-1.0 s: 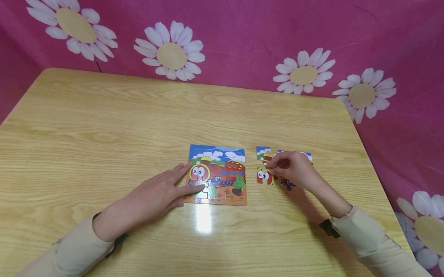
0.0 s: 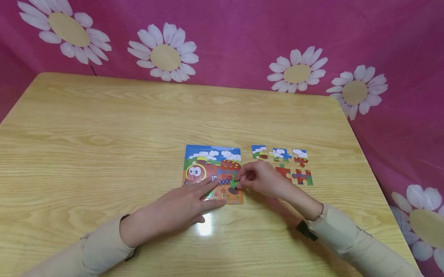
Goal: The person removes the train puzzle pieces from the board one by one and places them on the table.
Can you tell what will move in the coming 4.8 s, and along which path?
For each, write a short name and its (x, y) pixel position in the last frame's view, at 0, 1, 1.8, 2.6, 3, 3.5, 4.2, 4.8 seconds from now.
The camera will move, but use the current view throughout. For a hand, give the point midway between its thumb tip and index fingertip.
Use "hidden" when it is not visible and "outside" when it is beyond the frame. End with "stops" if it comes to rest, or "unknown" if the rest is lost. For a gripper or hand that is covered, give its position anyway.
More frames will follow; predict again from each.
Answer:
corner puzzle piece with cactus and brown rock: (233, 190) (231, 190) (258, 194) (299, 199) (309, 198) stops
left hand: (217, 208) (217, 208) (217, 206) (216, 207) (216, 207) (217, 205) (213, 205) (202, 208)
right hand: (240, 182) (237, 183) (265, 187) (301, 193) (311, 193) (310, 193) (263, 179) (227, 178)

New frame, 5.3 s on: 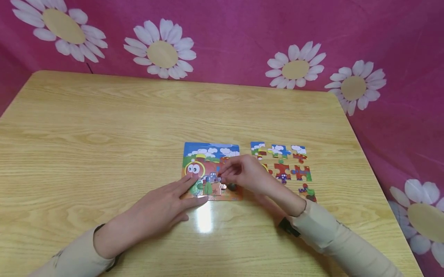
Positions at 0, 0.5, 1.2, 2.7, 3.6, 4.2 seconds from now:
edge puzzle piece with train wheels and sand: (213, 185) (212, 186) (223, 184) (283, 194) stops
right hand: (224, 176) (220, 179) (232, 177) (288, 187) (262, 181) (213, 178)

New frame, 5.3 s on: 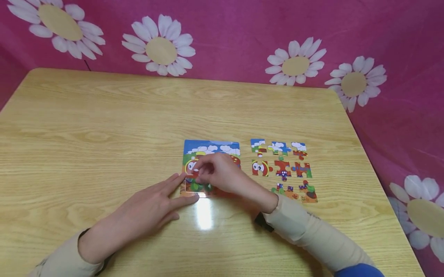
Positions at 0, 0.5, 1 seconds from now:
corner puzzle piece with green bush: (197, 184) (215, 181) hidden
right hand: (199, 175) (218, 168) unknown

